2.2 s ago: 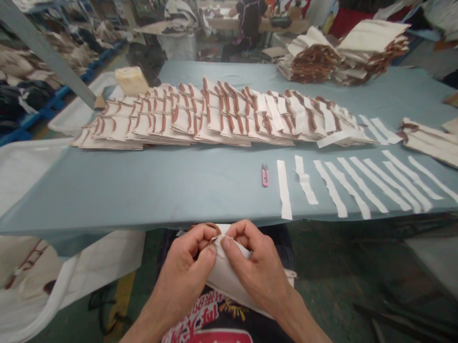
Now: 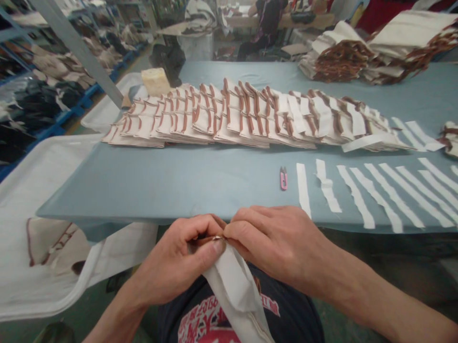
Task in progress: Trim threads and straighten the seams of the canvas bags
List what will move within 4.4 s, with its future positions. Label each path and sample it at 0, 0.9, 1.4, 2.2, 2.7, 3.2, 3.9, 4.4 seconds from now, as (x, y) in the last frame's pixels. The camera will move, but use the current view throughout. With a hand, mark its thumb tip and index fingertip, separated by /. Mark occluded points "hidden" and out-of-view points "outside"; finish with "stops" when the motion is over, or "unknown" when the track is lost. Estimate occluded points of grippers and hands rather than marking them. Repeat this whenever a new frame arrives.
cream canvas bag with brown lining: (238, 291) (245, 292) (253, 292) (257, 282) (258, 267) (261, 274) (257, 272) (254, 276)
left hand: (225, 239)/(219, 257) (237, 240)/(229, 251) (240, 254)/(240, 265) (233, 247)/(228, 247) (229, 241)/(237, 242) unknown
right hand: (230, 234)/(230, 241) (243, 233)/(242, 241) (223, 270)/(227, 236) (245, 247)/(250, 251) (240, 241)/(239, 242) (240, 243)/(240, 249) (235, 245)/(238, 250) (242, 250)/(244, 252)

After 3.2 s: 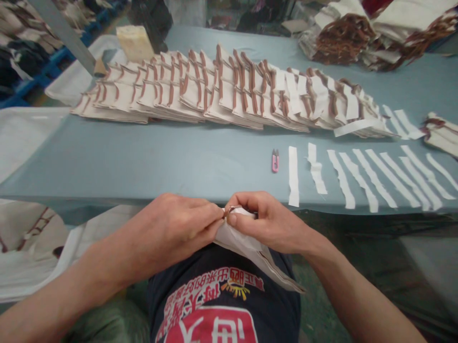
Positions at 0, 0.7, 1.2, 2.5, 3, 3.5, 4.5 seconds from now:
cream canvas bag with brown lining: (247, 248) (243, 247) (240, 250) (246, 251) (240, 258) (252, 286) (251, 285)
right hand: (226, 219)/(226, 226) (221, 222)/(224, 227) (228, 226)/(231, 228) (242, 226)/(242, 230) (240, 244)/(240, 242) (242, 274)/(246, 257) (234, 257)/(262, 262)

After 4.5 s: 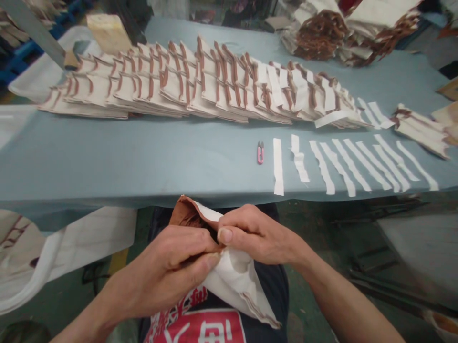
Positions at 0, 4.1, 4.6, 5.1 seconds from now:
fanned stack of canvas bags: (87, 91) hidden (64, 108) (106, 133)

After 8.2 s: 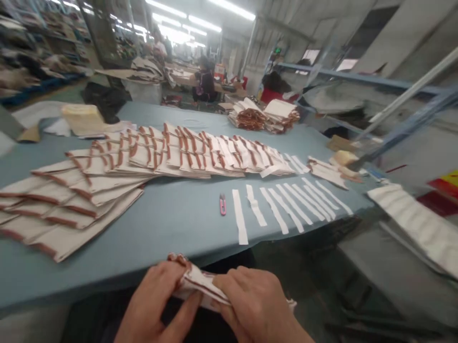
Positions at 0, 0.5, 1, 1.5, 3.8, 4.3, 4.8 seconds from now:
cream canvas bag with brown lining: (208, 288) (175, 311) (189, 313) (176, 303) hidden (225, 286) (215, 307)
white fabric strip: (239, 216) (239, 216) (239, 216) (239, 216) (239, 214) (238, 225) (221, 263)
left hand: (199, 289)/(201, 279) (177, 309)/(180, 328) (185, 306)/(183, 330) (178, 290)/(180, 313) unknown
right hand: (212, 293)/(218, 295) (180, 317)/(189, 313) (176, 297)/(193, 304) (182, 286)/(190, 300) (242, 241)/(238, 228) (249, 223)/(240, 227) (236, 269)/(233, 279)

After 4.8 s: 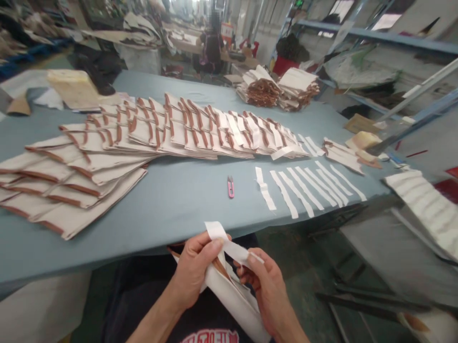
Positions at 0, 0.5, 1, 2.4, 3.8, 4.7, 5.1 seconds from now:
cream canvas bag with brown lining: (228, 293) (200, 316) (196, 310) (187, 285) (172, 278) (182, 323) (189, 335)
white fabric strip: (230, 247) (205, 273) (200, 271) (206, 277) (182, 274) (194, 334) (194, 334)
left hand: (224, 240)/(229, 243) (193, 258)/(200, 269) (191, 265)/(202, 272) (184, 275)/(194, 293) (176, 279)/(186, 285) (177, 305)/(178, 328) (174, 295)/(175, 315)
right hand: (247, 254)/(243, 262) (231, 279)/(232, 280) (195, 249)/(191, 257) (197, 272)/(195, 280) (182, 270)/(190, 278) (177, 304)/(194, 298) (186, 272)/(199, 278)

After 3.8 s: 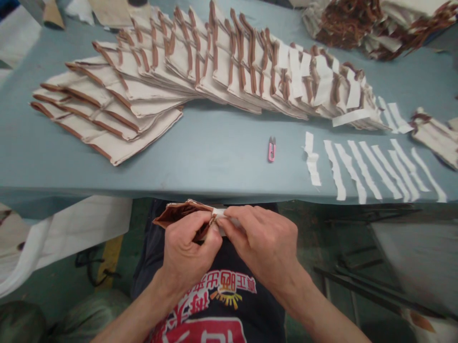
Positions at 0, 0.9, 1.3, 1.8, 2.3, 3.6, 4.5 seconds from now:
cream canvas bag with brown lining: (208, 219) (222, 261) (231, 273) (225, 279) (229, 284) (221, 285) (220, 278)
white fabric strip: (223, 219) (239, 274) (240, 270) (246, 302) (241, 292) (226, 310) (178, 312)
left hand: (212, 222)/(221, 229) (216, 244)/(217, 263) (216, 236)/(216, 253) (205, 246)/(213, 265) (203, 230)/(222, 241) (210, 251)/(189, 267) (158, 243)/(149, 264)
right hand: (220, 216)/(225, 224) (221, 245)/(228, 242) (231, 218)/(239, 227) (210, 252)/(240, 241) (216, 244)/(239, 242) (222, 255)/(223, 269) (248, 263)/(255, 257)

